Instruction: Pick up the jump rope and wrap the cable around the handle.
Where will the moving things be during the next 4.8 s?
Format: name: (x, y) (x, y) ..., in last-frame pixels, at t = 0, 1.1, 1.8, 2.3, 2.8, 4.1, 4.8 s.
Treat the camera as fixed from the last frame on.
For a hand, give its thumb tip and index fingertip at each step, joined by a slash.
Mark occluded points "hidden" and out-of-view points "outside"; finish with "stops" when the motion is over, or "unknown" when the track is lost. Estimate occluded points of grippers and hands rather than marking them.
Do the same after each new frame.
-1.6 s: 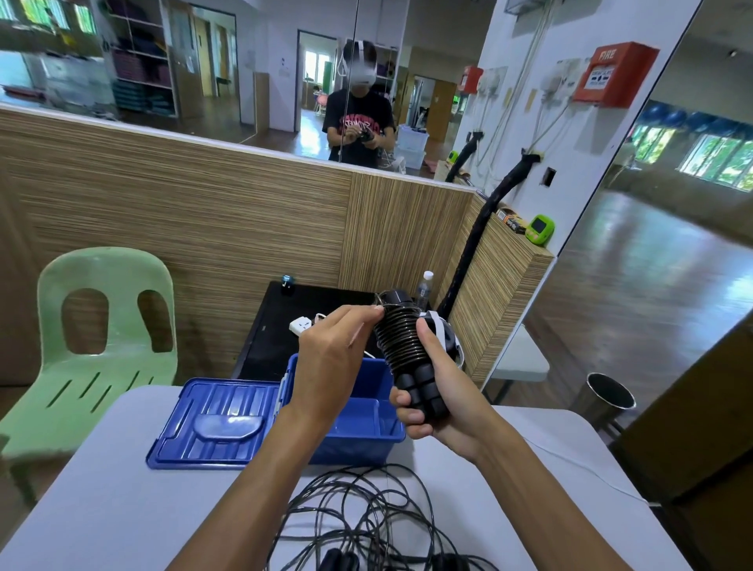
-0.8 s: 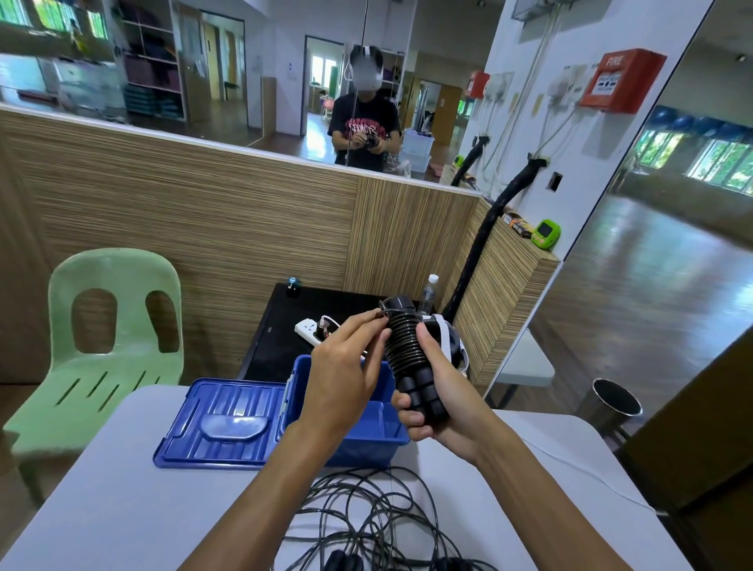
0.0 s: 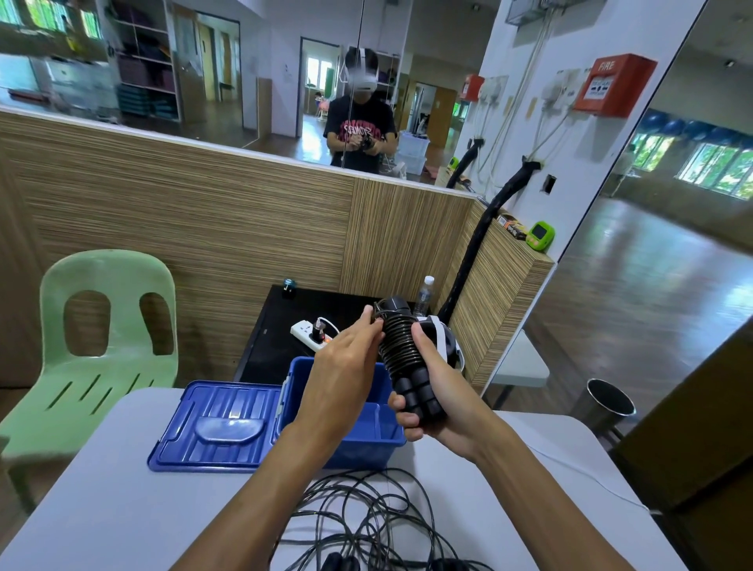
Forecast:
jump rope with black handles: (406, 359) (395, 348) (396, 352) (387, 366) (387, 369) (379, 382) (389, 376)
left hand: (377, 340)/(379, 318) (381, 341)/(381, 325) (384, 337)/(386, 334) (371, 354)/(368, 350) (370, 359)/(369, 356) (363, 373)/(367, 365) (373, 365)/(382, 352)
right hand: (402, 330)/(381, 374) (388, 371)/(410, 299) (387, 365)/(411, 300) (381, 383)/(398, 312) (384, 388)/(396, 320) (381, 400)/(386, 331) (385, 392)/(398, 326)

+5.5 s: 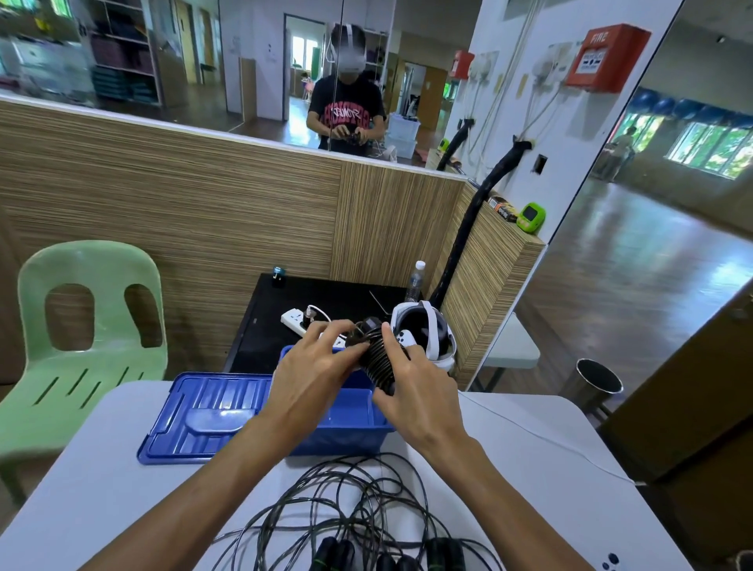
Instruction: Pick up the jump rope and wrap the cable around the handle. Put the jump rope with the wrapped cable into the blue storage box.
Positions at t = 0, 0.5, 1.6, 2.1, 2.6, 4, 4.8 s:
jump rope with black handles: (379, 363) (372, 381) (367, 395) (366, 393) (364, 394) (330, 402) (299, 388)
left hand: (354, 362)/(363, 344) (345, 372)/(355, 364) (342, 390)/(350, 383) (342, 378)/(352, 360) (353, 382)/(352, 366) (331, 362)/(343, 349) (280, 368)/(273, 350)
right hand: (376, 378)/(389, 312) (374, 396)/(377, 330) (375, 410)/(371, 347) (367, 402)/(367, 338) (367, 402)/(364, 340) (312, 421)/(344, 353) (297, 396)/(308, 357)

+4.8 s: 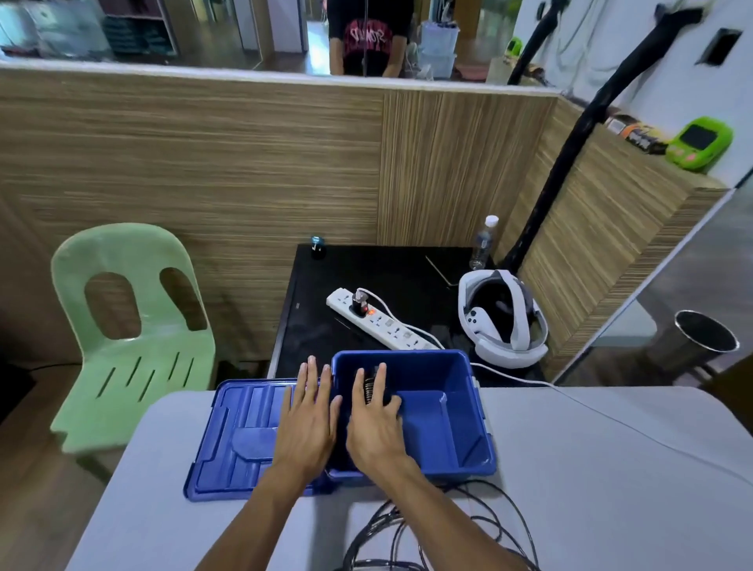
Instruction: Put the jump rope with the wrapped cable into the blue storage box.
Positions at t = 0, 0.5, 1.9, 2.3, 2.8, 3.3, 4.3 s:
jump rope with black handles: (360, 412) (350, 433) (354, 429) (354, 426) (355, 428) (410, 418) (352, 428)
left hand: (334, 395)/(322, 364) (337, 394)/(329, 364) (341, 393)/(331, 362) (341, 406)/(324, 373) (350, 393)/(335, 362) (354, 393)/(337, 359) (345, 392)/(334, 359)
right hand: (359, 423)/(367, 369) (350, 448)/(358, 384) (348, 452)/(350, 386) (353, 438)/(370, 390) (367, 421)/(366, 378) (389, 425)/(410, 380) (353, 417)/(359, 386)

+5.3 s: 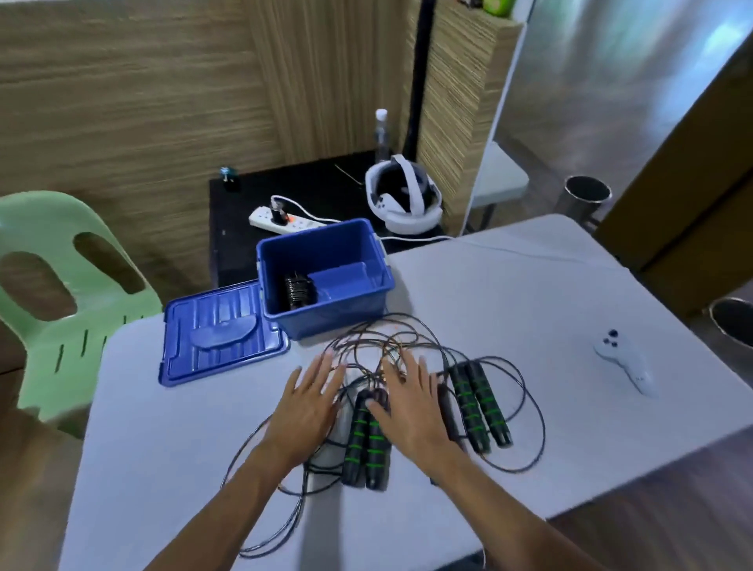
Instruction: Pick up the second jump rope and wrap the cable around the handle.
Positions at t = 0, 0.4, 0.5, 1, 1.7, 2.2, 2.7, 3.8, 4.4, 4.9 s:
jump rope with green-striped black handles: (367, 439) (367, 439) (368, 435) (369, 432) (295, 210) (224, 117) outside outside outside (266, 111)
left hand: (334, 411)/(339, 373) (342, 407)/(391, 380) (346, 415)/(395, 391) (352, 442)/(376, 407) (317, 251)/(267, 217) (262, 159)/(186, 149) (160, 59)/(161, 53) (361, 28)/(390, 82) (301, 100)/(323, 145) (268, 80)/(242, 110)
right hand: (368, 404)/(386, 364) (349, 455)/(396, 405) (344, 450)/(402, 405) (365, 486)/(384, 443) (335, 229)/(301, 148) (274, 151)/(220, 59) (302, 38)/outside (251, 36)/outside (309, 27)/(299, 3) (321, 122)/(276, 55)

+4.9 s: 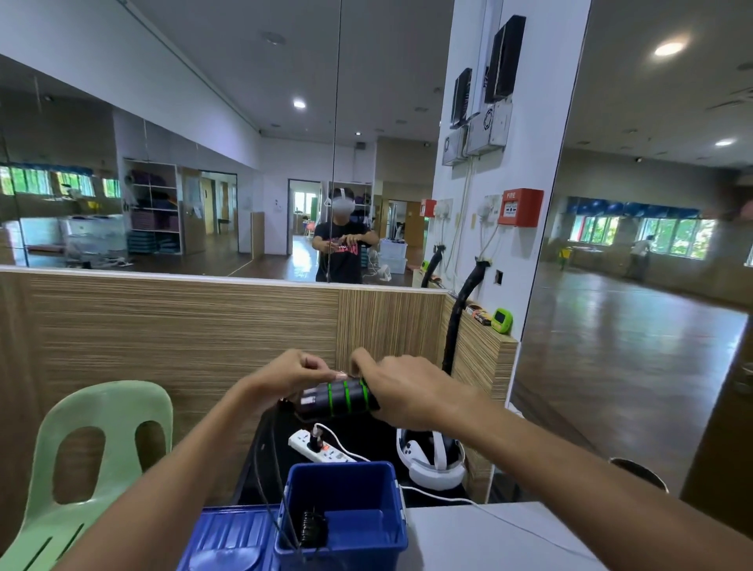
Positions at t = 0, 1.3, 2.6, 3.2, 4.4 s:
jump rope with green-striped black handles: (347, 398) (365, 360) (357, 411) (355, 463) (364, 390)
left hand: (351, 379)/(332, 389) (369, 404)/(377, 442) (365, 424)/(361, 440) (347, 410)/(349, 407) (359, 435)/(370, 467)
right hand: (373, 404)/(359, 369) (386, 377)/(388, 361) (372, 439)/(367, 418) (371, 468)/(372, 419) (371, 412)/(380, 382)

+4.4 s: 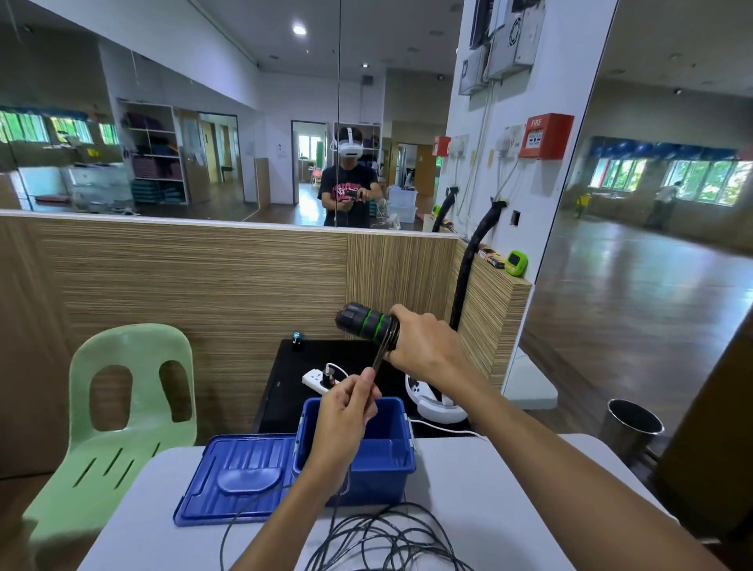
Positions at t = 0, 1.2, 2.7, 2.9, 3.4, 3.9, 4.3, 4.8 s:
jump rope with green-striped black handles: (375, 326) (358, 369) (378, 334) (378, 338) (363, 362) (364, 439) (392, 388) (392, 346)
left hand: (371, 368)/(381, 398) (371, 382)/(360, 397) (374, 362)/(388, 385) (365, 376)/(379, 409) (353, 391)/(351, 420) (390, 343)/(359, 367) (397, 346)/(384, 358) (390, 360)/(396, 372)
right hand: (383, 348)/(391, 319) (353, 405)/(360, 369) (379, 349)/(399, 322) (376, 353)/(393, 328) (355, 406)/(365, 361) (376, 459)/(376, 414) (375, 410)/(408, 373) (389, 361)/(416, 334)

